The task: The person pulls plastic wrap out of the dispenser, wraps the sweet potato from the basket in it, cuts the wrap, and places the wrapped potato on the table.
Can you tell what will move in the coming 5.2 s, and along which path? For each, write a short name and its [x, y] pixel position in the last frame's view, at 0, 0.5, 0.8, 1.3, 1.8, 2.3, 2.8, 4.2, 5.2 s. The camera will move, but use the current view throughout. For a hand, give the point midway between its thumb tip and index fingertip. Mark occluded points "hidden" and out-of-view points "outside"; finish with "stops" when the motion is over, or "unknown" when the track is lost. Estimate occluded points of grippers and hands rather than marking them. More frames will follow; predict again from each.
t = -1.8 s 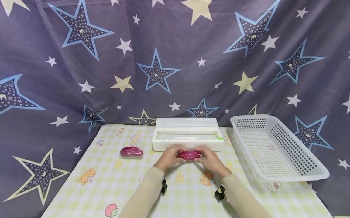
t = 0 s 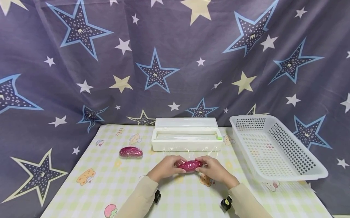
left hand: [182, 166] [181, 169] [181, 169] [180, 170] [177, 169] [184, 164] [184, 162] [183, 162] [181, 155]
right hand: [191, 163] [190, 165] [189, 166] [189, 164] [189, 160] [188, 158] [189, 157] [185, 160] [185, 157]

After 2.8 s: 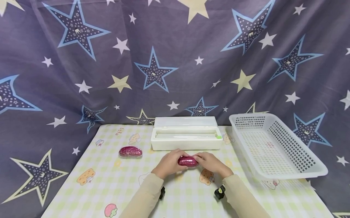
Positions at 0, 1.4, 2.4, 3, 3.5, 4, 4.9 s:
purple sweet potato in plastic wrap: [188, 161] [187, 159] [187, 163] [186, 162] [187, 162] [188, 168] [191, 169]
left hand: [183, 161] [183, 161] [181, 154] [179, 165] [178, 165] [180, 167] [185, 177]
right hand: [189, 156] [185, 160] [185, 156] [184, 155] [185, 158] [186, 164] [188, 163]

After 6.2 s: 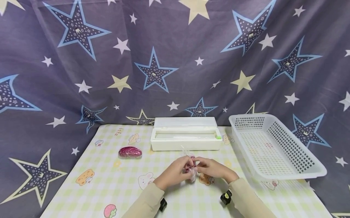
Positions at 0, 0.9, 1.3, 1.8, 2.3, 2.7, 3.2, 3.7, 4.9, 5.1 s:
left hand: [188, 169] [187, 163] [186, 158] [185, 161] [185, 165] [184, 165] [187, 159] stops

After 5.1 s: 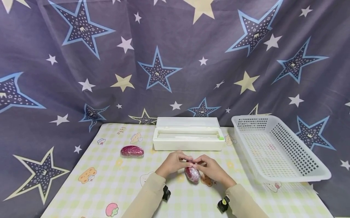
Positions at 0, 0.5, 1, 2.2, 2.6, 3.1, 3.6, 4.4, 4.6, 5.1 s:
purple sweet potato in plastic wrap: [192, 171] [192, 170] [192, 170] [186, 168] [186, 167] [187, 164] [187, 164] [186, 158] [186, 158] [183, 156]
left hand: [188, 161] [188, 163] [187, 163] [183, 165] [181, 162] [180, 155] [185, 164] [181, 156] [180, 156] [176, 154]
right hand: [189, 163] [189, 160] [188, 163] [190, 158] [189, 160] [189, 158] [189, 157] [188, 158] [188, 158] [189, 155]

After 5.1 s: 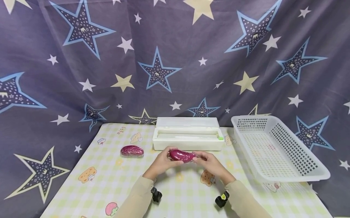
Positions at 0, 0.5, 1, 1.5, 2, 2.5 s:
purple sweet potato in plastic wrap: [182, 156] [170, 155] [154, 154] [135, 156] [129, 159] [128, 160]
left hand: [176, 154] [162, 151] [145, 149] [124, 151] [116, 156] [115, 155]
right hand: [188, 155] [177, 154] [161, 155] [145, 155] [138, 160] [135, 162]

